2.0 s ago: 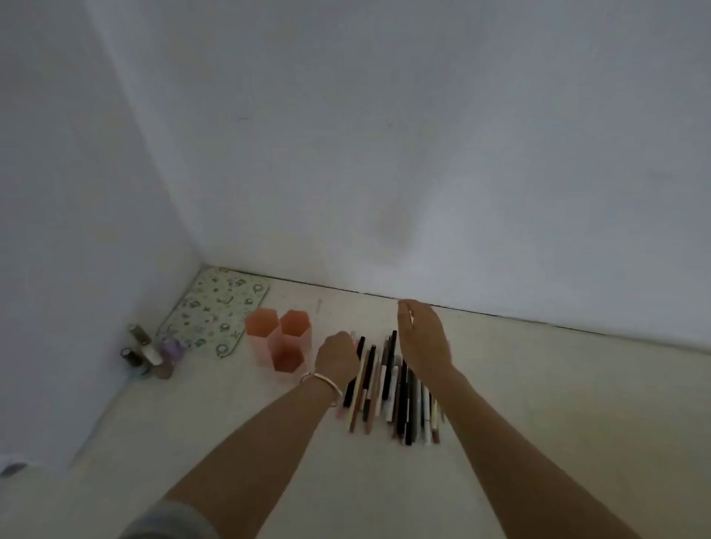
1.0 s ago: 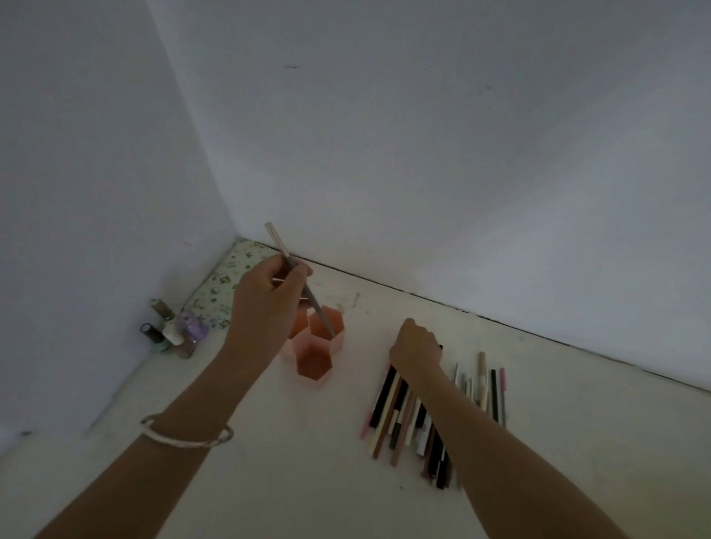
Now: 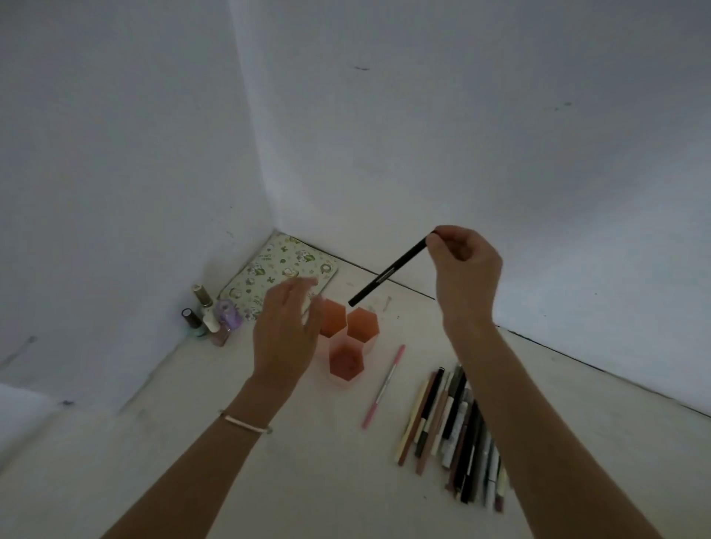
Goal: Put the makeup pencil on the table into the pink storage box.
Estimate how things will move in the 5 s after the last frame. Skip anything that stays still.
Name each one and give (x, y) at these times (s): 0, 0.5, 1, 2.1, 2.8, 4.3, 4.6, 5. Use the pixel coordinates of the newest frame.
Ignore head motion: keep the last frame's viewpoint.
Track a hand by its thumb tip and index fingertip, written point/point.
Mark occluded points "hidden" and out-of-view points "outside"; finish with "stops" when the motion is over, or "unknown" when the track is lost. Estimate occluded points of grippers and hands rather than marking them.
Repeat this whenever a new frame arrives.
black pencil with lettering: (391, 270) (333, 318) (327, 312) stops
pink and silver pencil: (383, 386) (383, 386) hidden (313, 258) (334, 300) stops
black pencil: (460, 393) (460, 393) (460, 393) (468, 343) (361, 291) hidden hidden (341, 314)
cream pencil: (411, 420) (411, 420) (411, 420) (411, 420) (411, 420) (420, 305) (385, 301) (329, 282)
black pencil with cream cap: hidden hidden hidden hidden hidden (422, 414) (422, 414) (418, 400)
left hand: (316, 296)/(313, 281) (280, 289)/(292, 277) (406, 358)/(406, 348) (311, 246)/(285, 197) (267, 286)/(249, 256) (424, 301)/(423, 289) (391, 287)/(387, 270) (330, 268)/(324, 255)
right hand: (433, 237)/(435, 229) (339, 297)/(336, 288) (492, 286)/(488, 275) (499, 305)/(492, 309) (388, 264)/(387, 254) (443, 362)/(451, 358) (431, 363)/(441, 361) (431, 366)/(433, 369)

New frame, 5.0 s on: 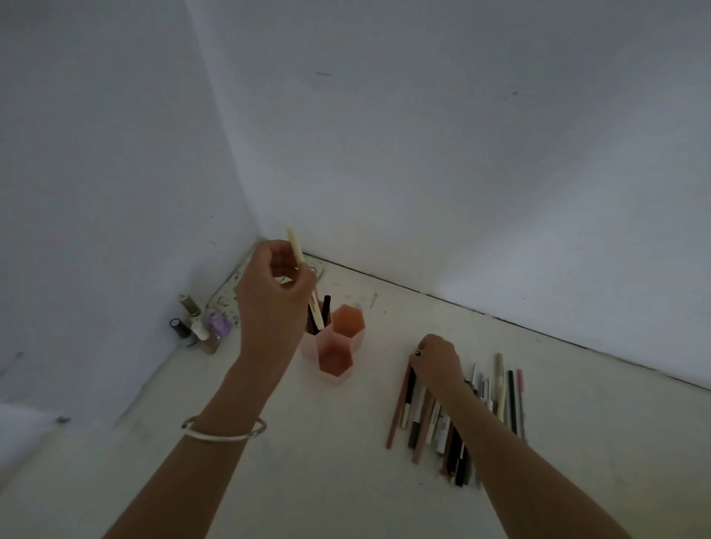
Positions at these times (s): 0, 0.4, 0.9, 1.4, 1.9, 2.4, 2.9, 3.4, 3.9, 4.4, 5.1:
cream pencil: (307, 279) (283, 283) (296, 296) (308, 308) (318, 317) (318, 317) hidden hidden hidden hidden hidden
black pencil with cream cap: (410, 391) (414, 352) (374, 259) (323, 314) hidden hidden hidden hidden hidden hidden hidden
thin reddish brown pencil: (399, 405) (399, 405) (399, 405) (399, 405) (406, 377) (408, 294) (296, 293) (298, 305) hidden hidden hidden
white pencil with dark cap: (419, 416) (419, 416) (419, 416) (419, 416) (419, 416) (424, 409) (401, 352) (369, 280) (325, 318) hidden hidden
rose beige pencil: (423, 428) (423, 428) (423, 428) (423, 428) (423, 428) (423, 428) (423, 428) (423, 428) (424, 426) (425, 425) (405, 330)
left hand: (307, 265)/(300, 253) (278, 269)/(262, 242) (293, 304)/(291, 280) (247, 324)/(257, 303) (408, 379)/(400, 367) (411, 312)/(408, 289) (299, 292)/(298, 286) (307, 314)/(301, 308) (243, 308)/(237, 282) (421, 384)/(417, 379) (403, 315)/(395, 288)
right hand: (420, 357)/(422, 360) (432, 321)/(430, 321) (407, 225)/(409, 218) (322, 306)/(321, 301) (481, 300)/(470, 290) (448, 362)/(447, 370) (416, 320)/(424, 341) (403, 251)/(414, 235) (331, 299)/(326, 295) (491, 304)/(476, 288) (462, 382)/(452, 385)

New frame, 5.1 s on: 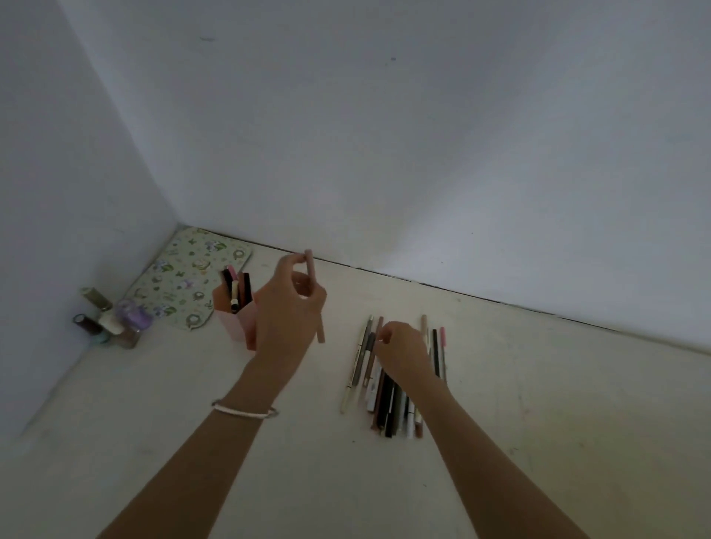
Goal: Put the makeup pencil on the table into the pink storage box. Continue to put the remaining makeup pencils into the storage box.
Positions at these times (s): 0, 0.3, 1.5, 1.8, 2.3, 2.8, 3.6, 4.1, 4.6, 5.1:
rose beige pencil: (315, 296) (284, 280) hidden hidden hidden hidden hidden hidden hidden hidden
slim ivory pencil: (355, 367) (335, 352) (203, 261) (184, 266) hidden hidden hidden hidden hidden hidden
gray pencil with silver end: hidden hidden (328, 332) (328, 332) (328, 332) (363, 355) (234, 237) (166, 270) hidden hidden
brown pencil with clear cap: hidden hidden (364, 339) (364, 339) (364, 339) (364, 339) (372, 357) (301, 225) (244, 275) hidden
white pencil with black cap: hidden hidden hidden hidden hidden hidden (251, 332) (251, 332) (251, 332) (283, 307)
left hand: (319, 284)/(309, 259) (288, 265)/(275, 237) (157, 287)/(159, 266) (125, 291)/(127, 268) (216, 318)/(223, 310) (368, 317)/(356, 318) (227, 207)/(219, 197) (160, 251)/(150, 234) (150, 294)/(154, 272) (311, 316)/(318, 299)
right hand: (387, 344)/(379, 348) (359, 336)/(363, 335) (260, 246)/(266, 216) (235, 251)/(237, 223) (255, 267)/(253, 253) (433, 289)/(419, 275) (382, 313)/(381, 315) (345, 179)/(336, 177) (267, 249)/(260, 243) (341, 253)/(329, 241)

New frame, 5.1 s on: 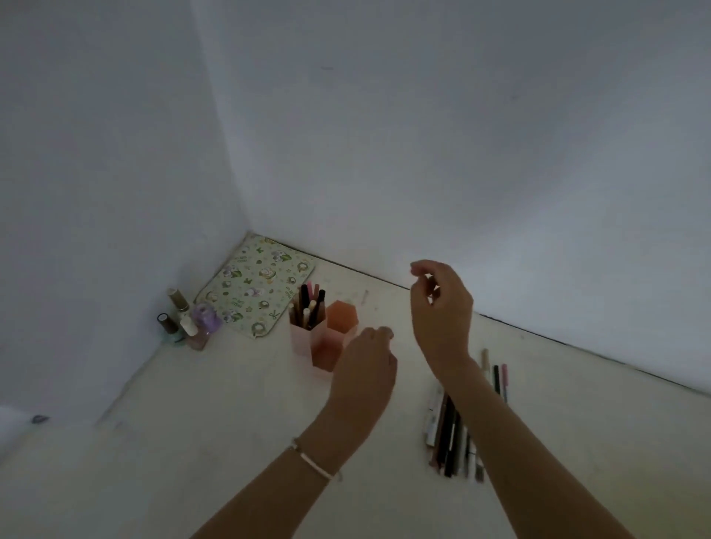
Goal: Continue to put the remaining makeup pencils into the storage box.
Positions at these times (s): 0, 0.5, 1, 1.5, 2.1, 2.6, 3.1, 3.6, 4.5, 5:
white pencil with black cap: (386, 337) (416, 316) (445, 295) (307, 282) hidden hidden hidden hidden hidden hidden
pink and silver pencil: (505, 383) (505, 383) (523, 424) (464, 263) (359, 281) hidden hidden hidden hidden hidden
white pencil with black band: hidden (437, 412) (437, 412) (437, 412) (437, 412) (437, 412) (437, 412) (436, 407) (352, 243) (291, 303)
thin dark green pencil: (497, 381) (497, 381) (497, 381) (497, 381) (497, 381) (497, 381) (497, 381) (497, 381) (516, 379) (392, 264)
left hand: (384, 341)/(390, 324) (394, 349)/(404, 316) (426, 299)/(434, 259) (284, 278)/(266, 240) (241, 302)/(222, 262) (373, 324)/(382, 309) (437, 381)/(428, 381) (437, 367)/(432, 364) (338, 220)/(315, 190) (295, 301)/(293, 288)
right hand: (424, 282)/(413, 268) (542, 326)/(528, 315) (515, 373)/(512, 377) (465, 240)/(476, 213) (372, 264)/(381, 244) (422, 295)/(417, 270) (565, 350)/(555, 330) (566, 370)/(556, 352) (513, 340)/(520, 346) (419, 240)/(422, 228)

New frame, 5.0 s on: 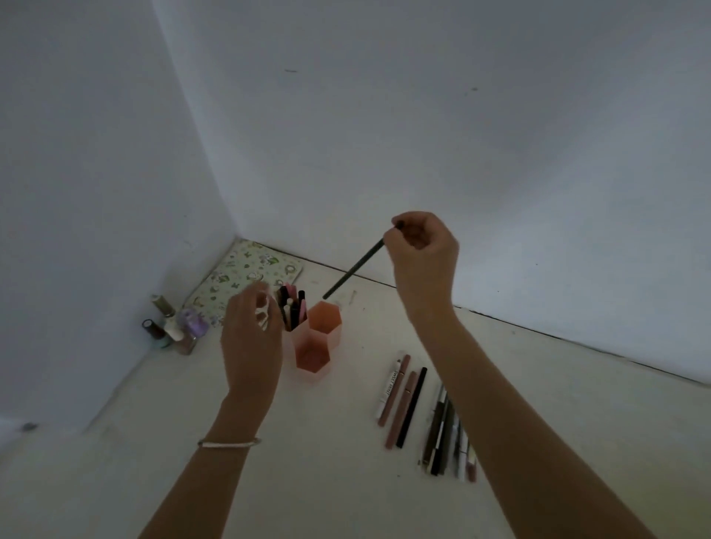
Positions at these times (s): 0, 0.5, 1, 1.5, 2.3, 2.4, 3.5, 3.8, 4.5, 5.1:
thin dark green pencil: (362, 261) (305, 301) hidden hidden hidden hidden hidden hidden hidden hidden
white pencil with green tip: (390, 386) (390, 386) (390, 386) (411, 380) (432, 308) (399, 297) hidden hidden hidden hidden
slim gray and silver pencil: (492, 413) (492, 413) (492, 413) (492, 413) (504, 375) (508, 344) (313, 284) hidden hidden hidden
pale yellow pencil: (475, 424) (475, 424) (475, 424) (475, 424) (475, 424) (475, 424) (475, 424) (475, 424) (475, 424) (627, 372)
rose brown pencil with band: (394, 390) (394, 390) (394, 390) (394, 390) (394, 390) (394, 390) (394, 390) (394, 390) (415, 377) (485, 305)
left hand: (273, 302)/(271, 290) (223, 301)/(223, 279) (392, 341)/(398, 330) (411, 389)/(399, 373) (413, 300)/(409, 275) (380, 287)/(358, 241) (231, 319)/(216, 286) (250, 319)/(245, 283) (415, 375)/(400, 375) (471, 304)/(470, 301)
right hand: (389, 236)/(391, 225) (316, 291)/(314, 278) (463, 286)/(454, 267) (556, 363)/(545, 346) (504, 377)/(502, 360) (498, 348)/(502, 314) (324, 278)/(336, 244) (312, 319)/(303, 298) (623, 376)/(621, 346) (651, 398)/(660, 380)

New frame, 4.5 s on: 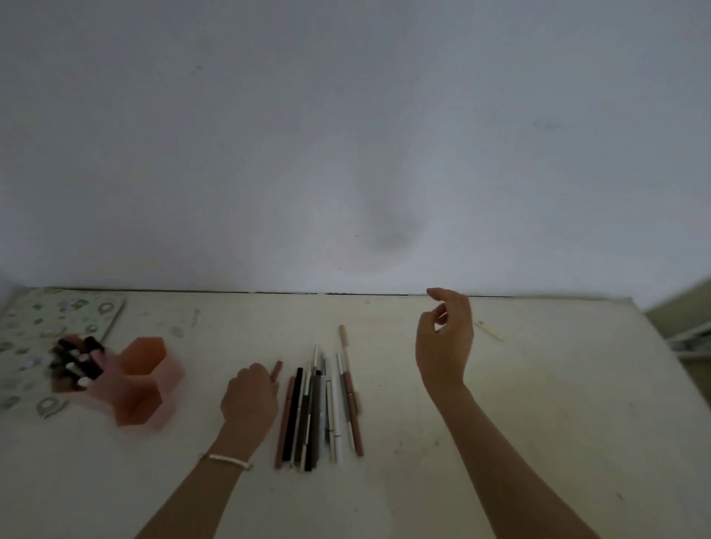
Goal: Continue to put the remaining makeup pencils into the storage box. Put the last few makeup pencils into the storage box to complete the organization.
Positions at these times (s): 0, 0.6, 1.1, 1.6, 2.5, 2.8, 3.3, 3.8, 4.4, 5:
pale yellow pencil: (484, 329) (466, 305) (368, 246) (164, 243) (142, 279) (143, 331) (133, 344) stops
rose brown pencil with band: (271, 381) (303, 291) (228, 277) outside hidden hidden hidden hidden hidden hidden
dusty rose pencil: (284, 422) (284, 422) (284, 422) (284, 422) (284, 422) (284, 422) (284, 422) (276, 380) (48, 314) (104, 344)
ivory pencil with beige cap: (350, 369) (350, 369) (350, 369) (350, 369) (350, 369) (350, 369) (350, 369) (350, 369) (338, 309) (206, 286)
left hand: (275, 378)/(262, 383) (298, 293)/(295, 290) (223, 265)/(204, 237) outside outside outside (255, 388)/(258, 378) (284, 377)/(275, 367) (65, 310)/outside (108, 343)/(97, 324)
right hand: (436, 317)/(428, 293) (481, 322)/(486, 305) (367, 260)/(375, 229) (178, 257)/(206, 185) (148, 293)/(172, 233) (142, 340)/(144, 296) (312, 282)/(316, 240) (374, 326)/(371, 296) (343, 313)/(340, 289) (225, 261)/(229, 224)

